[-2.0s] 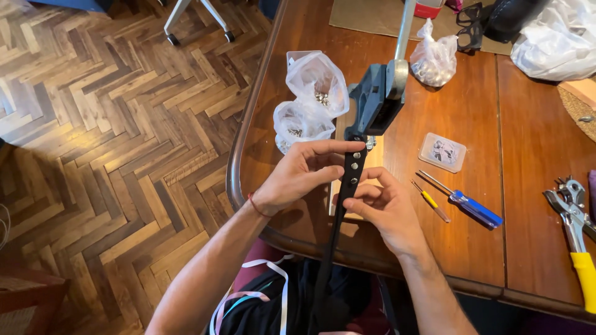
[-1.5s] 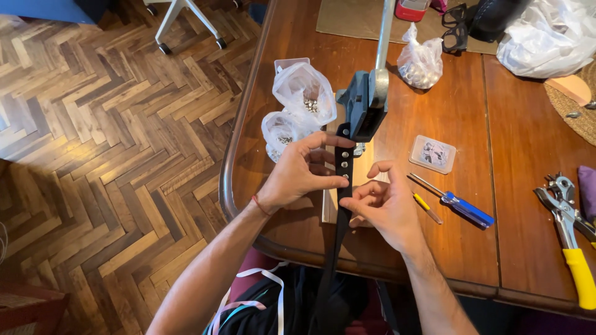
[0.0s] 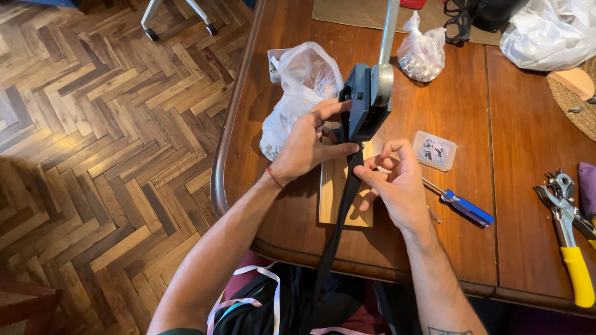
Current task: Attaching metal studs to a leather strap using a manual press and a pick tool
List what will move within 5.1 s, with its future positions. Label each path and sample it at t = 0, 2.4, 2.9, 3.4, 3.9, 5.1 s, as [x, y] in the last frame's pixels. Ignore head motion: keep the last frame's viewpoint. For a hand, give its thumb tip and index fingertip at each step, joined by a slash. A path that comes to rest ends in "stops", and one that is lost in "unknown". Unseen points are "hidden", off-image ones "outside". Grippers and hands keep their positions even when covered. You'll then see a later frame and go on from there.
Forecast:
black studded leather strap: [352, 186] [340, 166] [346, 173] [343, 168] [343, 169] [263, 307]
silver lever of the manual press: [389, 33] [422, 150] outside outside stops
left hand: [362, 149]/[355, 101] [332, 133]/[352, 108] [343, 129]/[353, 104] [355, 141]/[348, 96] [352, 134]/[343, 91] [241, 306]/[232, 278]
right hand: [357, 167]/[382, 154] [448, 247]/[472, 272] outside [355, 146]/[357, 129] [349, 144]/[353, 130] [280, 308]/[280, 288]

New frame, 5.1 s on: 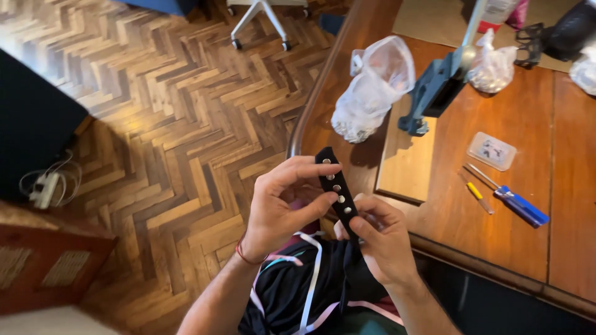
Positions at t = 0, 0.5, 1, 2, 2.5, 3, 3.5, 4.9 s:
black studded leather strap: [346, 210] [314, 269] [324, 303] outside outside outside outside [333, 326]
left hand: [336, 197]/[338, 168] [299, 265]/[284, 229] [287, 319]/[287, 311] outside outside outside outside outside/[325, 321]
right hand: [354, 223]/[354, 212] [329, 269]/[332, 268] [347, 302]/[352, 293] outside outside outside outside [353, 320]/[348, 318]

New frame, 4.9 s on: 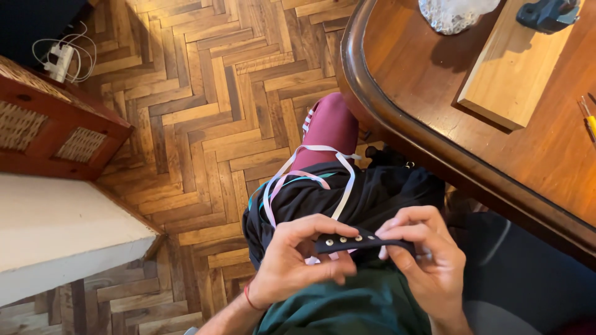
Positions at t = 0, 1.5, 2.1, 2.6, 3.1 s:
black studded leather strap: [363, 242] [350, 204] [363, 202] [364, 213] [344, 224]
left hand: [352, 273]/[355, 235] [341, 168]/[332, 154] [350, 155]/[347, 139] [332, 184]/[330, 171] [347, 230]/[350, 200]
right hand: [387, 241]/[382, 238] [355, 239]/[349, 228] [368, 256]/[358, 237] [365, 249]/[365, 225] [333, 278]/[330, 263]

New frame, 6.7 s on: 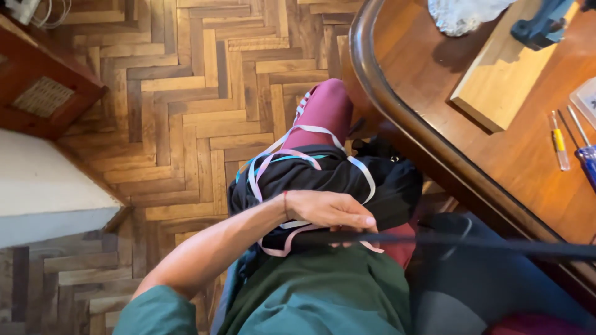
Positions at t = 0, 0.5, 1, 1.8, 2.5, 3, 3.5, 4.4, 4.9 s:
black studded leather strap: [428, 240] [451, 255] [523, 244] [572, 228] [437, 213] [426, 251] [397, 243] [456, 273] [493, 275]
left hand: [373, 224]/[373, 246] [412, 256]/[414, 272] [530, 249]/[523, 265] outside outside [336, 248]/[347, 227] [336, 243]/[339, 226] [438, 286]/[456, 254] [489, 272]/[483, 273]
right hand: [550, 250]/[529, 209] outside/[563, 180] outside/[590, 263] outside [584, 221]/[561, 229] [508, 292]/[507, 282] [484, 256]/[491, 252] [532, 306]/[519, 287] [529, 291]/[518, 271]

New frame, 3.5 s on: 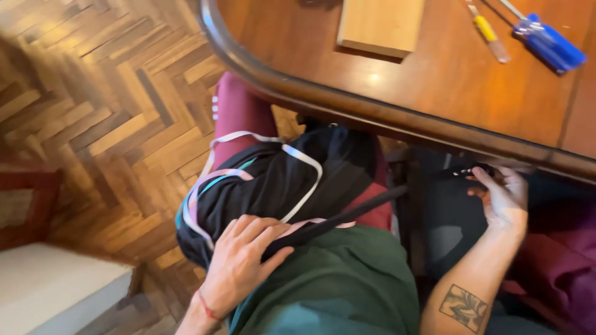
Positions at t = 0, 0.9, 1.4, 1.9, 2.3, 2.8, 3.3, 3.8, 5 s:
black studded leather strap: [372, 204] [445, 206] [470, 203] [423, 198] [414, 199] [412, 203] [407, 198] [409, 199] [407, 212]
left hand: [293, 245]/[289, 227] [413, 243]/[420, 202] [460, 207]/[458, 207] [436, 209]/[424, 200] [423, 210]/[416, 201] [414, 210]/[407, 202] [414, 211]/[407, 200] [404, 209]/[401, 198] [421, 226]/[419, 227]
right hand: [474, 171]/[480, 163] [529, 210]/[512, 195] [515, 203]/[499, 185] [439, 211]/[444, 187] [425, 208]/[425, 197] [416, 211]/[415, 204] [419, 201]/[417, 198] [409, 203]/[409, 199] [441, 208]/[427, 218]

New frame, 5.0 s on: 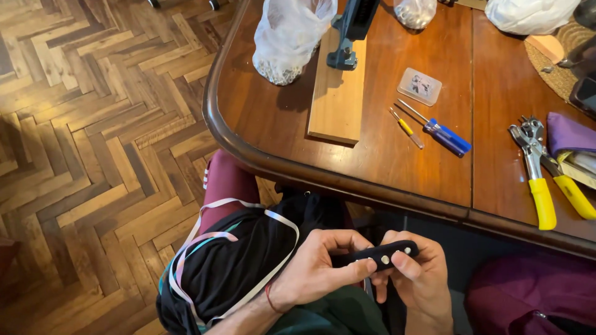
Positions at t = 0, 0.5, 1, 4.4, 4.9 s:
black studded leather strap: [368, 256] [361, 253] [351, 252] [147, 255] [273, 287]
left hand: [377, 263]/[376, 265] [346, 262]/[350, 238] [332, 257]/[330, 241] [72, 198]/[62, 182] [467, 207]/[504, 203]
right hand: [393, 252]/[385, 262] [415, 247]/[394, 252] [408, 251]/[407, 251] [371, 220]/[365, 213] [431, 240]/[419, 230]

